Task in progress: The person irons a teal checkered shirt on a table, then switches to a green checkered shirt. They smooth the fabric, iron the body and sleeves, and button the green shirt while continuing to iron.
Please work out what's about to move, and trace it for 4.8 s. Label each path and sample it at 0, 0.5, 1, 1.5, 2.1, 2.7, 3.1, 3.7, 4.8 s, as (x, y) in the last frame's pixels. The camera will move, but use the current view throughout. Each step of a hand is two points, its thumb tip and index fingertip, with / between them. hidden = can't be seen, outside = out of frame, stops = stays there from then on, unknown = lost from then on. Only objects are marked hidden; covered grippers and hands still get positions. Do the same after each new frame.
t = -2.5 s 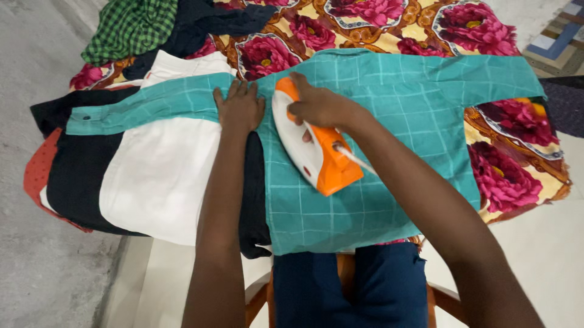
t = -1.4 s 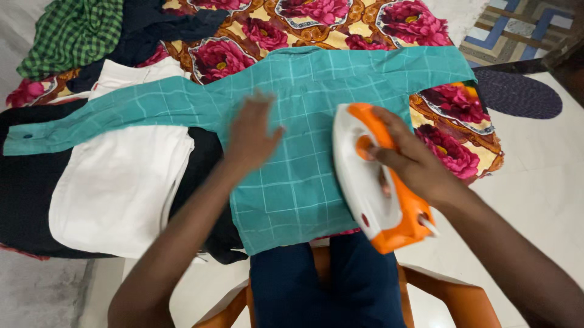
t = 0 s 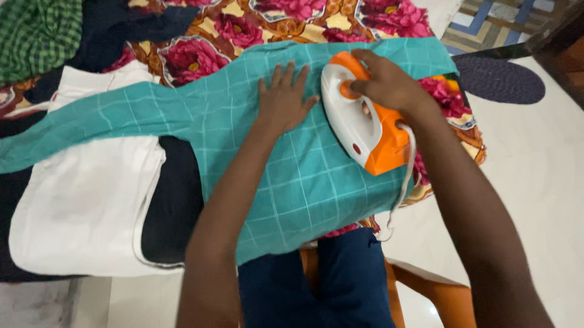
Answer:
orange and white iron: (363, 117) (362, 119) (383, 124) (347, 80) (359, 85) (349, 89) (343, 84) (242, 134) (373, 165)
left hand: (316, 99)/(304, 66) (302, 93)/(285, 63) (295, 94)/(274, 69) (296, 95)/(273, 67) (272, 89)/(232, 70) (261, 97)/(230, 74) (200, 103)/(179, 82) (190, 96)/(199, 88) (200, 99)/(197, 87)
right hand: (351, 89)/(355, 52) (353, 92)/(357, 54) (371, 97)/(375, 63) (339, 51)/(347, 5) (354, 55)/(353, 21) (342, 60)/(345, 24) (331, 60)/(331, 19) (218, 103)/(210, 67) (359, 138)/(361, 100)

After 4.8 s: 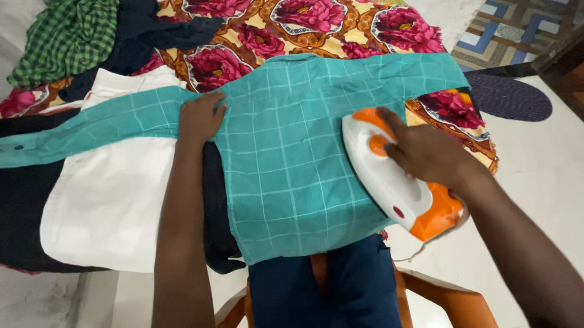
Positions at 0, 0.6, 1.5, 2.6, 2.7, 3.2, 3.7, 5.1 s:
orange and white iron: (397, 175) (448, 174) (428, 185) (360, 111) (359, 112) (432, 101) (458, 94) (273, 160)
left hand: (224, 106)/(222, 96) (243, 104)/(234, 80) (326, 222)/(306, 165) (314, 113)/(295, 87) (311, 115)/(291, 90) (312, 119)/(293, 94) (310, 115)/(291, 90) (219, 114)/(208, 100)
right hand: (384, 149)/(385, 112) (444, 151)/(450, 103) (445, 201)/(458, 165) (349, 83)/(349, 49) (349, 82)/(348, 50) (433, 77)/(445, 41) (453, 65)/(464, 25) (251, 131)/(245, 95)

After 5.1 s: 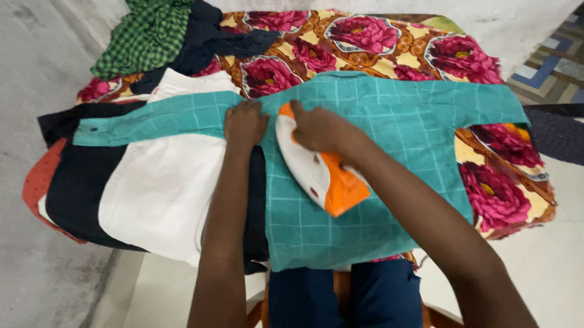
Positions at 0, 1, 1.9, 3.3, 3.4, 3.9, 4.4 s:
orange and white iron: (316, 162) (426, 166) (443, 160) (567, 124) (551, 120) (538, 132) (538, 132)
teal checkered shirt: (372, 182) (372, 182) (372, 182) (372, 182) (372, 182) (372, 182) (338, 176)
left hand: (267, 117)/(258, 103) (378, 119)/(366, 96) (370, 123)/(361, 99) (364, 123)/(365, 101) (363, 124)/(365, 101) (325, 103)/(320, 87) (274, 107)/(259, 101)
right hand: (299, 133)/(297, 100) (422, 134)/(428, 101) (434, 133)/(437, 99) (534, 158)/(583, 146) (524, 153)/(561, 142) (554, 175)/outside (390, 98)/(395, 85)

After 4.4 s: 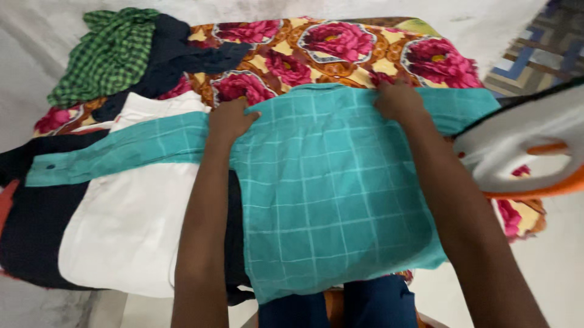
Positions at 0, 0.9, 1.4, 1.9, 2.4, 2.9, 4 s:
teal checkered shirt: (328, 187) (255, 162) outside outside (143, 203) (210, 205) (142, 195)
left hand: (258, 115)/(242, 110) (16, 63)/outside unknown
right hand: (378, 101)/(382, 88) (290, 36)/(298, 22) outside outside (193, 107)/(185, 85) (259, 124)/(247, 104) (226, 92)/(219, 84)

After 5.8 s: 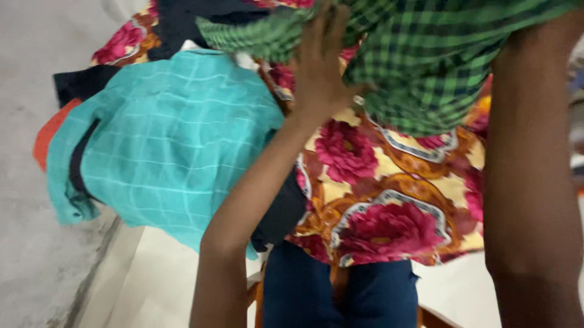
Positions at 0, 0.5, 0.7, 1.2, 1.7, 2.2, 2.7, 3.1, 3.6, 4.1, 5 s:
green and black checkered shirt: (424, 55) (537, 194) (555, 227) (448, 210) (500, 249) (529, 232) (379, 176) (381, 184) (390, 188) (403, 193) (358, 188)
left hand: (377, 81)/(350, 16) (390, 218)/(394, 214) (384, 325)/(381, 319) (363, 95)/(342, 60) (388, 121)/(389, 94) (311, 134)/(313, 122) outside (415, 151)/(418, 124) (389, 119)/(387, 102) (483, 183)/(512, 128) (319, 133)/(319, 125)

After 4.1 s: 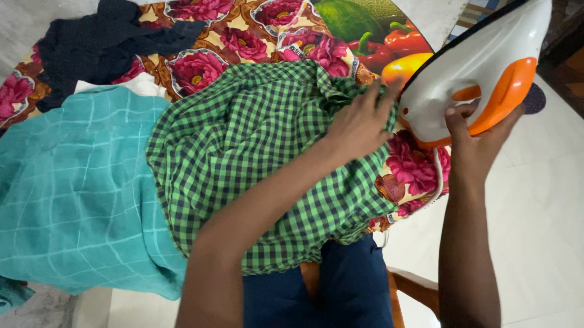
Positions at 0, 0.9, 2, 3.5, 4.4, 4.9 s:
green and black checkered shirt: (269, 164) (260, 171) (252, 175) (272, 153) (283, 157) (296, 164)
left hand: (391, 138)/(397, 82) (240, 130)/(234, 123) (220, 95)/(226, 88) (375, 51)/(385, 23) (222, 85)/(199, 78) (289, 71)/(277, 63)
right hand: (453, 116)/(501, 91) (384, 185)/(389, 164) (321, 179)/(319, 169) (465, 105)/(468, 96) (307, 99)/(299, 86) (259, 107)/(255, 100)

